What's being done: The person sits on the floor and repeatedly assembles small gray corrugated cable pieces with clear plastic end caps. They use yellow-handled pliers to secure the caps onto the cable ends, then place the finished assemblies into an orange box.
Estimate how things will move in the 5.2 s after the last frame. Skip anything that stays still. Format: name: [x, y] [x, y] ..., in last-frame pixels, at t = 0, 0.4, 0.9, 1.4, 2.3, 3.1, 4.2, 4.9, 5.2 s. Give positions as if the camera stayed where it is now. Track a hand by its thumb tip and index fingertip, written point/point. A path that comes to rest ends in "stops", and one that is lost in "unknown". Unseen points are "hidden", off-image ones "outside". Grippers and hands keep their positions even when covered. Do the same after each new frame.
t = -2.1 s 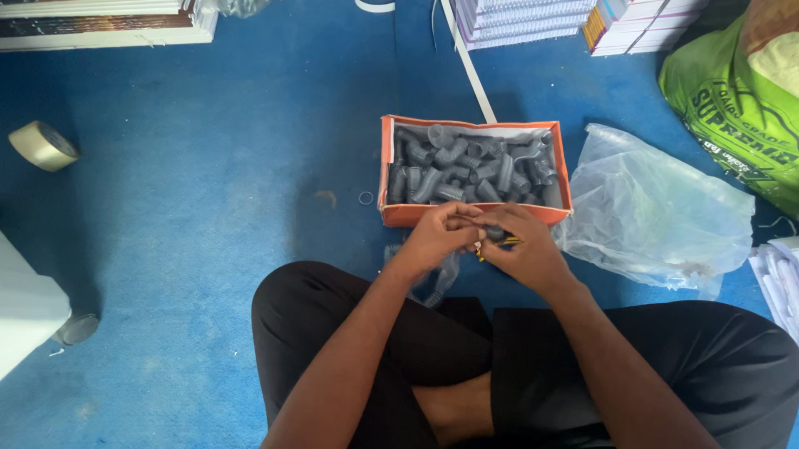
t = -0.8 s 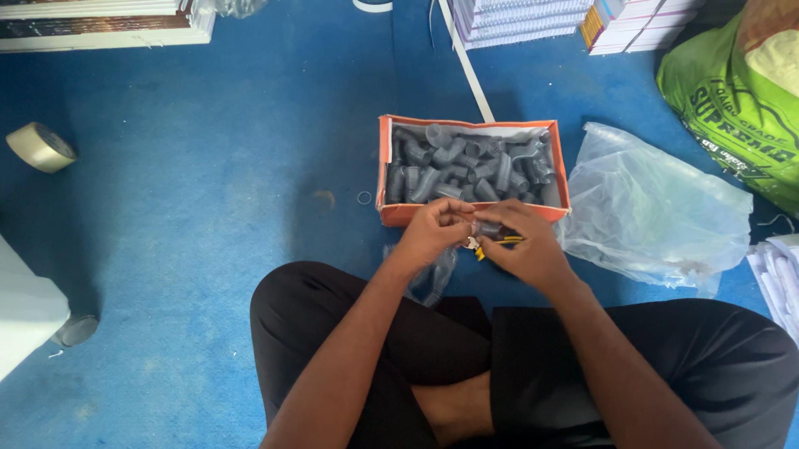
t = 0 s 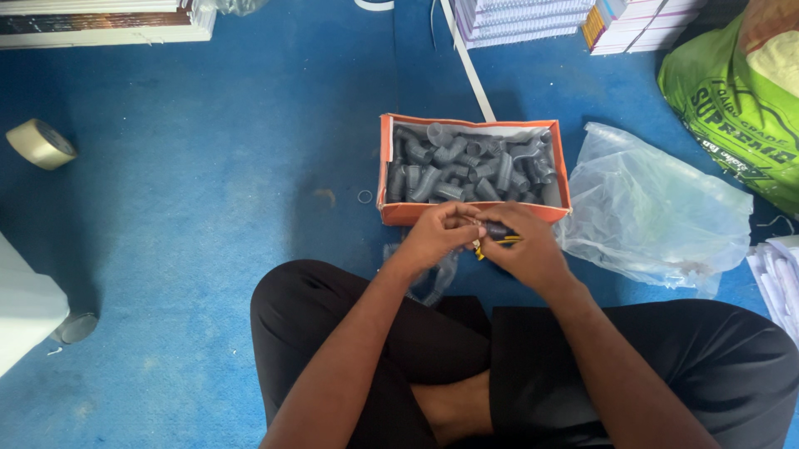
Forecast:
left hand: [483, 230]/[484, 218] [481, 227]/[484, 222] [474, 219]/[483, 222] [469, 221]/[477, 220] [479, 228]/[478, 227] [471, 219]/[482, 213] [479, 231]/[483, 228] [478, 226]/[484, 214] [472, 222]/[484, 212]
right hand: [481, 239]/[480, 216] [491, 230]/[494, 207] [492, 230]/[492, 205] [484, 237]/[487, 211] [479, 243]/[477, 215] [487, 230]/[491, 207] [480, 244]/[476, 217] [488, 234]/[492, 212] [488, 233]/[491, 212]

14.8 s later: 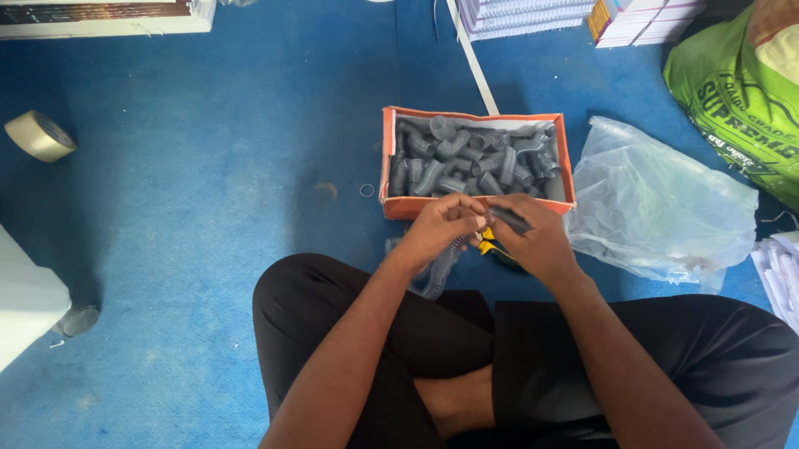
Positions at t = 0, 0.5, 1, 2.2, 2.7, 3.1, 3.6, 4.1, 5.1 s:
yellow-handled pliers: [488, 243] [488, 243] [489, 241] [483, 221] [479, 231] [481, 228] [481, 234] [477, 233] [492, 227]
long translucent spiral coil: [441, 264] [439, 254] [437, 249] stops
short gray coil piece: [508, 218] [482, 184] [470, 168] [462, 161] [473, 170] [476, 172] [480, 178] [472, 172] [459, 167]
left hand: [482, 221]/[486, 217] [461, 196]/[466, 193] [448, 184]/[452, 183] [438, 180]/[445, 177] [448, 185]/[454, 182] [451, 187]/[459, 186] [456, 191]/[458, 192] [455, 185]/[469, 190] [445, 181]/[451, 178]
right hand: [492, 222]/[491, 200] [507, 209]/[513, 201] [496, 269]/[503, 249] [482, 225]/[470, 221] [475, 239]/[466, 239] [480, 231]/[471, 243] [472, 245]/[468, 254] [464, 248]/[467, 254] [489, 245]/[498, 230]

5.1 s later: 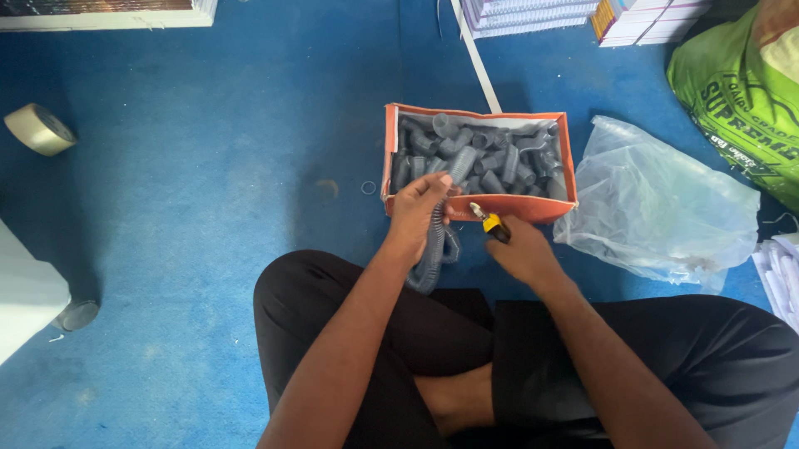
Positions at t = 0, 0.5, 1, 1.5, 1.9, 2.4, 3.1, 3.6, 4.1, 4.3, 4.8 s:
yellow-handled pliers: [493, 226] [494, 240] stops
long translucent spiral coil: [433, 251] [442, 277] [442, 277] [442, 277] [421, 239] [426, 239] [469, 226] [443, 253] stops
short gray coil piece: [461, 166] [463, 171] [485, 204] [546, 174] [537, 181] stops
left hand: [446, 180]/[452, 176] [451, 179]/[456, 195] [471, 197]/[473, 215] [486, 241]/[481, 231] [479, 284]/[476, 264] [466, 285]/[465, 272] [478, 236]/[468, 216] [479, 210]/[482, 217] [476, 212]/[481, 199] [475, 211]/[482, 197] [484, 208]/[485, 210]
right hand: [489, 245]/[498, 229] [499, 250]/[514, 229] [485, 225]/[494, 189] [534, 187]/[552, 166] [545, 190]/[559, 171] [525, 203]/[534, 186] [498, 208]/[504, 206] [484, 225]/[499, 184] [491, 213]/[492, 205] [486, 222]/[486, 214] [489, 222]/[485, 216]

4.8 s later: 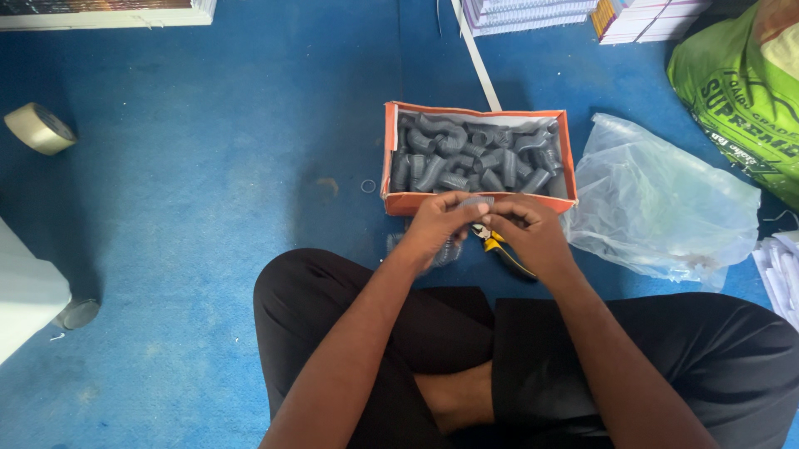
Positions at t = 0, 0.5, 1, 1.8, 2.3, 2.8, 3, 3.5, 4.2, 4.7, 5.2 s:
right hand: [489, 220]/[486, 214] [503, 206]/[497, 203] [502, 209]/[496, 203] [485, 227]/[486, 200] [494, 216]/[497, 200] [495, 215]/[497, 197] [492, 221]/[491, 194] [487, 221]/[489, 203] [499, 214]/[498, 197] [489, 225]/[485, 199] [490, 221]/[488, 207]

